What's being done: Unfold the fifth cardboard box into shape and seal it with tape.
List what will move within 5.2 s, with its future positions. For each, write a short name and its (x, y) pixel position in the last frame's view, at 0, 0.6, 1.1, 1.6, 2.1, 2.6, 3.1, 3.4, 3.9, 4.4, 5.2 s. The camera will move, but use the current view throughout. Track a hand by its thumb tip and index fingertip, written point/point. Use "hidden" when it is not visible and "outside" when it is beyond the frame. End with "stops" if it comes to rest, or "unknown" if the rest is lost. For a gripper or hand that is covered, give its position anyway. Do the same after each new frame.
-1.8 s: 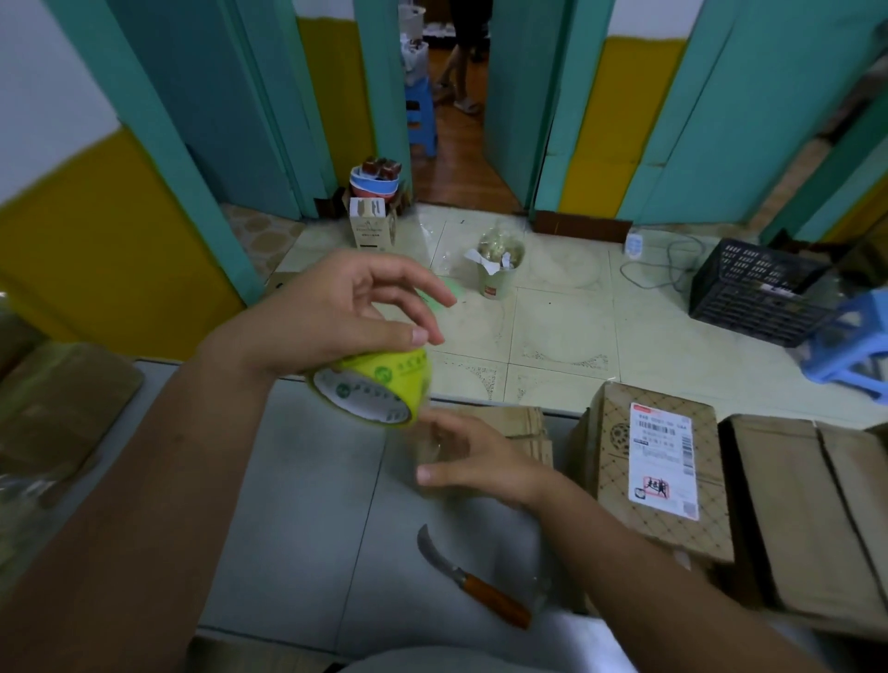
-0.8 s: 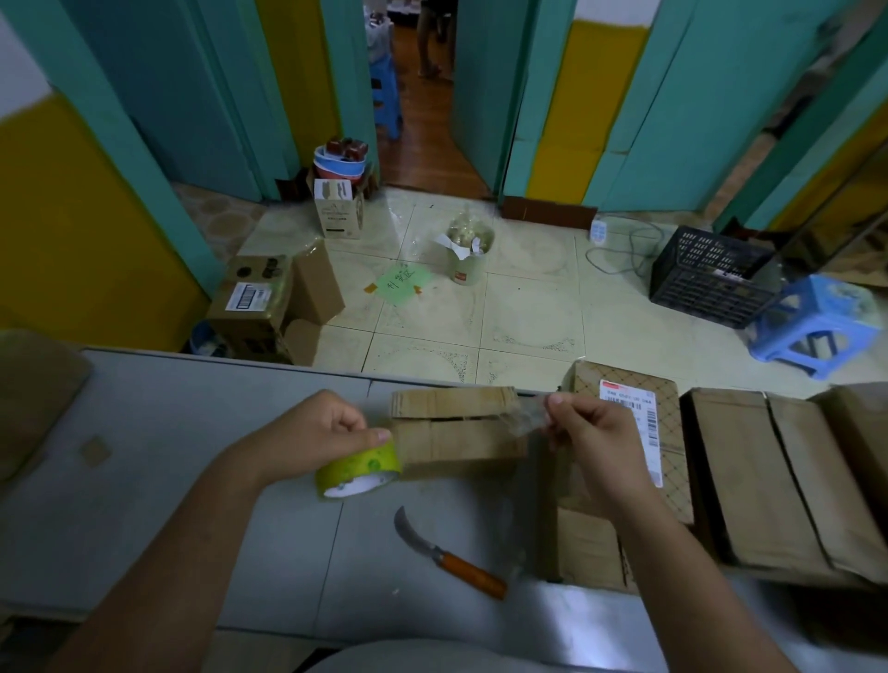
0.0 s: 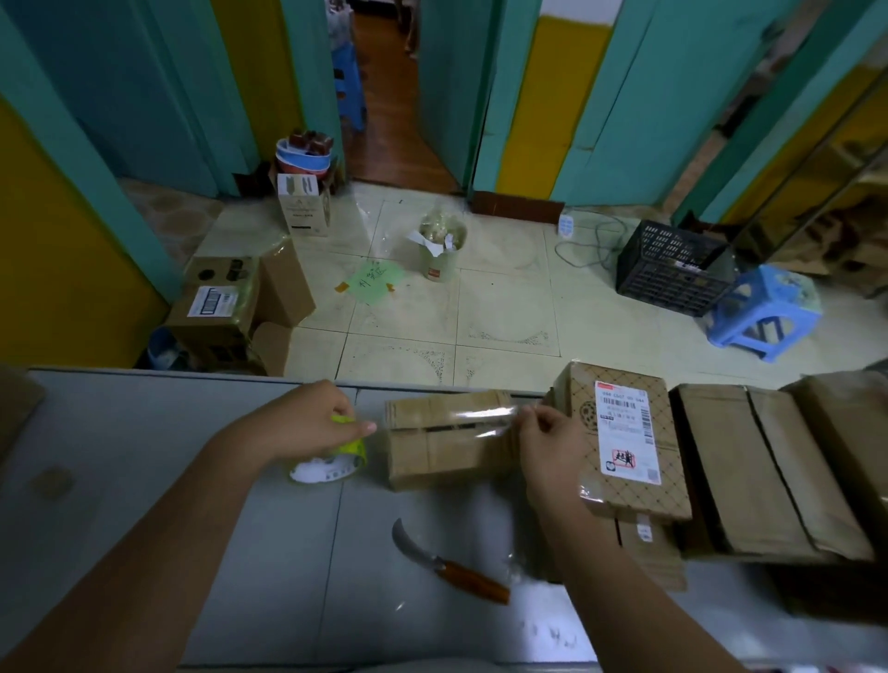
yellow-green roll of clear tape: (329, 457) (320, 456) (320, 471) (342, 477) (313, 482) (317, 480) (326, 485) (331, 496) (377, 503) (380, 501) (368, 496)
small plain cardboard box: (450, 437) (450, 437) (450, 437) (433, 441) (420, 447) (418, 447) (421, 445) (423, 434) (440, 416) (455, 408) (448, 411)
curved knife with orange wooden handle: (448, 569) (448, 569) (448, 569) (448, 569) (448, 569) (448, 569) (448, 569) (448, 569) (448, 569) (448, 569) (467, 522)
left hand: (372, 423)/(335, 443) (370, 426)/(367, 437) (367, 442)/(363, 448) (379, 439)/(377, 446) (348, 452)/(355, 451) (353, 454)/(355, 453) (366, 458)/(356, 446) (369, 458)/(347, 459) (397, 452)/(378, 423) (404, 461)/(402, 428) (391, 459)/(398, 400)
right hand: (528, 408)/(513, 421) (520, 417)/(513, 417) (499, 419)/(504, 413) (447, 397)/(462, 359) (397, 492)/(390, 405) (399, 490)/(393, 404) (409, 485)/(390, 405) (424, 472)/(387, 402) (453, 442)/(406, 392) (433, 514)/(423, 483) (463, 533)/(458, 528)

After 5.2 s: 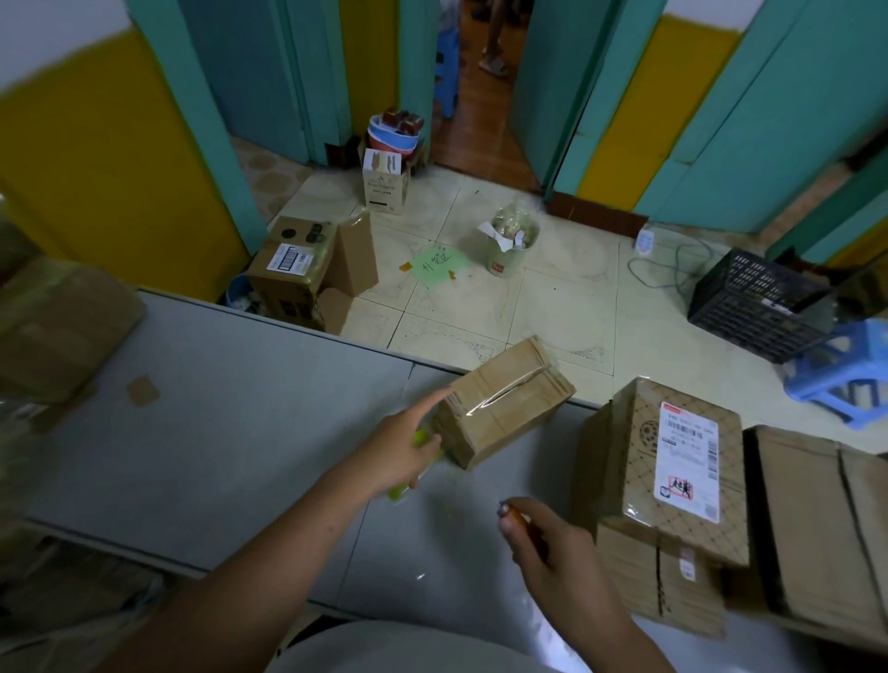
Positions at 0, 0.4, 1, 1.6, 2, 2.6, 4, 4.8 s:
yellow-green roll of clear tape: (413, 465) (410, 477) (407, 473) (406, 471) (403, 465) (357, 438) (448, 457) (443, 464)
small plain cardboard box: (502, 402) (500, 404) (510, 396) (511, 402) (515, 389) (510, 388) (550, 414) (550, 414)
curved knife with orange wooden handle: (508, 512) (476, 469) (461, 442) (492, 558) (483, 582) stops
left hand: (441, 435)/(458, 380) (446, 445)/(456, 378) (442, 439)/(458, 379) (433, 441)/(459, 379) (437, 446)/(462, 381) (394, 462)/(395, 383) (464, 486)/(438, 442) (463, 458)/(442, 471)
right hand: (503, 521)/(496, 516) (476, 467)/(470, 486) (462, 439)/(463, 451) (506, 580)/(507, 570) (459, 414)/(466, 389) (448, 423)/(460, 390) (483, 440)/(483, 448) (516, 436)/(498, 450)

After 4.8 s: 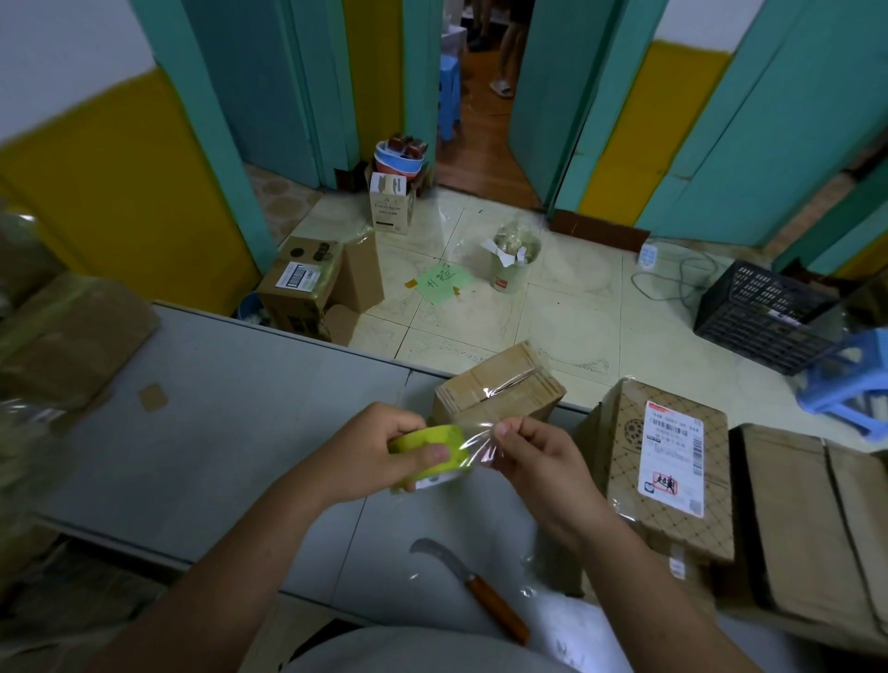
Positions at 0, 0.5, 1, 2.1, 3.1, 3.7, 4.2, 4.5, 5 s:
yellow-green roll of clear tape: (427, 455) (394, 452) (398, 429) (409, 443) (374, 442) (378, 441) (400, 464) (421, 492) (432, 491)
small plain cardboard box: (498, 395) (498, 395) (498, 395) (498, 395) (498, 395) (498, 395) (483, 367) (459, 367) (439, 368)
left hand: (446, 449)/(427, 462) (430, 443)/(391, 456) (446, 429)/(443, 417) (428, 416)/(411, 451) (418, 429)/(416, 429) (423, 431)/(416, 432) (427, 439)/(427, 438) (442, 450)/(440, 457) (453, 449)/(454, 460)
right hand: (497, 428)/(481, 443) (494, 436)/(495, 445) (500, 424)/(500, 437) (506, 422)/(510, 439) (521, 442)/(520, 460) (505, 446)/(503, 456) (489, 448)/(479, 444) (494, 414)/(491, 417) (463, 408)/(477, 386)

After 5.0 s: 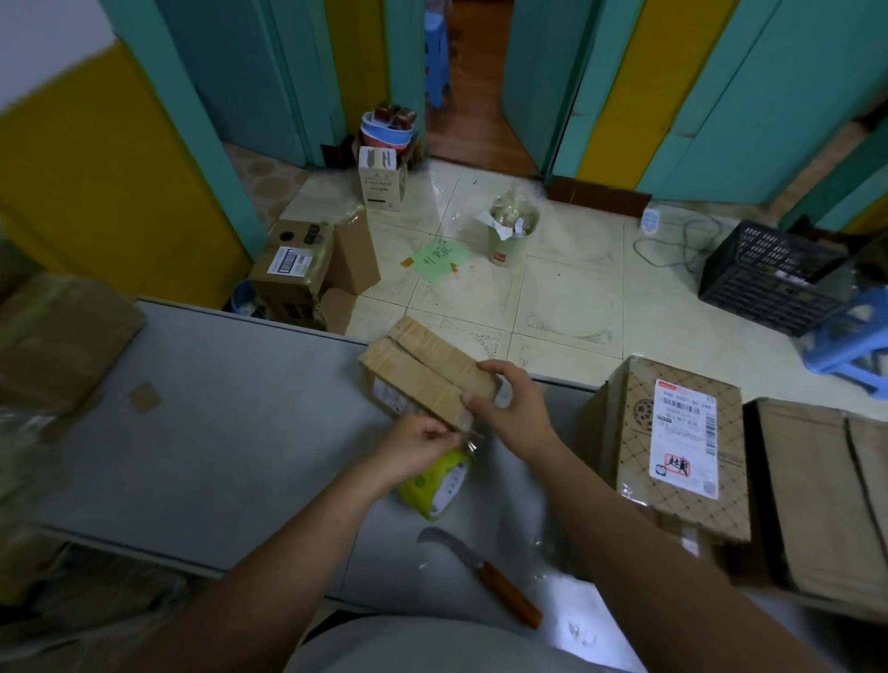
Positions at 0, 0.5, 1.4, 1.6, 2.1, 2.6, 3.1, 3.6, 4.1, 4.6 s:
yellow-green roll of clear tape: (436, 482) (436, 488) (434, 489) (416, 503) (419, 508) (426, 530) (391, 532) (377, 527) (377, 520) (384, 510)
small plain cardboard box: (429, 377) (431, 387) (429, 388) (426, 386) (429, 399) (445, 427) (407, 416) (392, 410) (391, 410) (400, 407)
curved knife with orange wooden handle: (483, 568) (483, 568) (483, 568) (483, 568) (483, 568) (487, 562) (505, 486) (461, 458) (467, 458) (514, 525)
left hand: (456, 437)/(457, 449) (452, 442)/(447, 399) (443, 455)/(439, 396) (442, 460)/(440, 397) (450, 466)/(447, 393) (441, 467)/(448, 396) (450, 455)/(446, 390) (440, 453)/(442, 391) stops
right hand: (464, 396)/(478, 372) (461, 402)/(471, 370) (467, 397)/(473, 370) (467, 398)/(473, 371) (470, 456)/(472, 440) (486, 572)/(512, 580) (509, 493)/(506, 496) (464, 447)/(477, 462) (474, 452)/(491, 473) (517, 527)/(523, 540)

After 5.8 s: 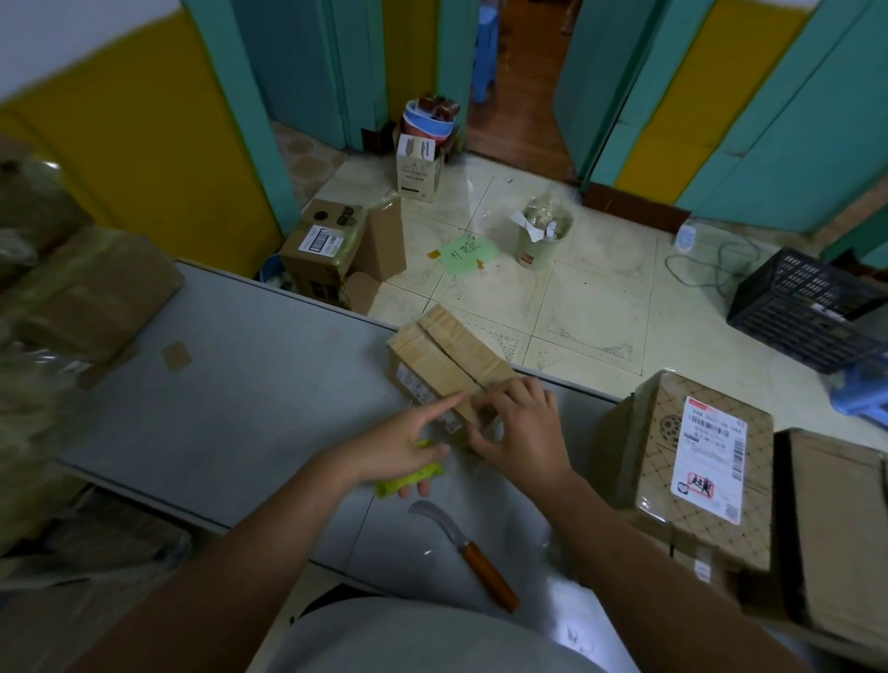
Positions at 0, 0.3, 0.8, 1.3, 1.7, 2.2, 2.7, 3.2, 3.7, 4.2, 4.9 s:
yellow-green roll of clear tape: (409, 472) (386, 450) (407, 482) (400, 493) stops
small plain cardboard box: (450, 370) (453, 372) (454, 372) (463, 365) (500, 386) (500, 387) (500, 386) (495, 384) (501, 389) (507, 394) (501, 391)
left hand: (453, 447)/(470, 386) (411, 452)/(411, 383) (429, 496)/(424, 429) (481, 428)/(457, 370) (488, 435)/(490, 383) (477, 439)/(489, 397) (465, 435)/(480, 393) (457, 435)/(454, 433) (455, 436)/(456, 445) (449, 439)/(453, 442) (446, 433)/(447, 440)
right hand: (471, 429)/(480, 410) (470, 427)/(477, 406) (466, 430)/(475, 404) (521, 397)/(510, 374) (511, 433)/(519, 406) (513, 449)/(520, 412) (525, 450)/(524, 411) (534, 456)/(532, 433) (535, 455)/(524, 453) (522, 471)/(512, 450) (523, 479)/(513, 413)

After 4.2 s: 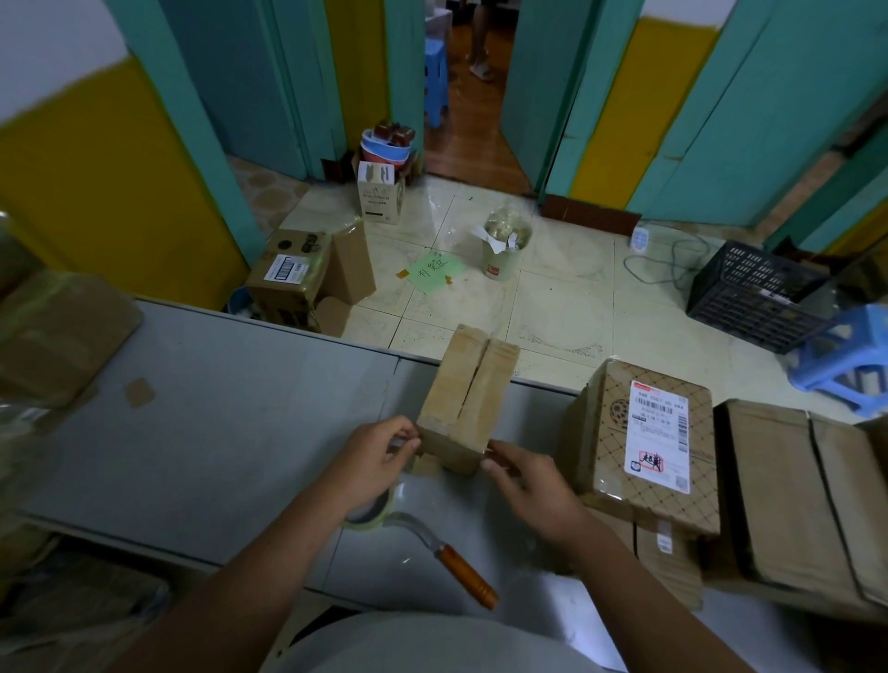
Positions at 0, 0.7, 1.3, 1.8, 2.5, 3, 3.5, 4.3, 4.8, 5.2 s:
small plain cardboard box: (468, 395) (461, 392) (466, 394) (468, 393) (468, 393) (467, 391) (469, 392) (443, 391) (442, 401) (452, 418)
left hand: (415, 445)/(419, 446) (412, 439)/(413, 445) (416, 440)/(419, 445) (418, 430)/(419, 427) (432, 424)/(407, 453) (450, 414)/(429, 408) (427, 390)/(442, 374) (401, 358)/(424, 353) (430, 352)/(436, 355) (460, 410)/(486, 380)
right hand: (486, 466)/(477, 448) (490, 476)/(474, 413) (476, 460)/(479, 415) (479, 459)/(483, 415) (483, 465)/(475, 412) (471, 457)/(473, 402) (498, 407)/(503, 389) (518, 395)/(508, 412) (525, 392)/(514, 406) (517, 429)/(512, 439)

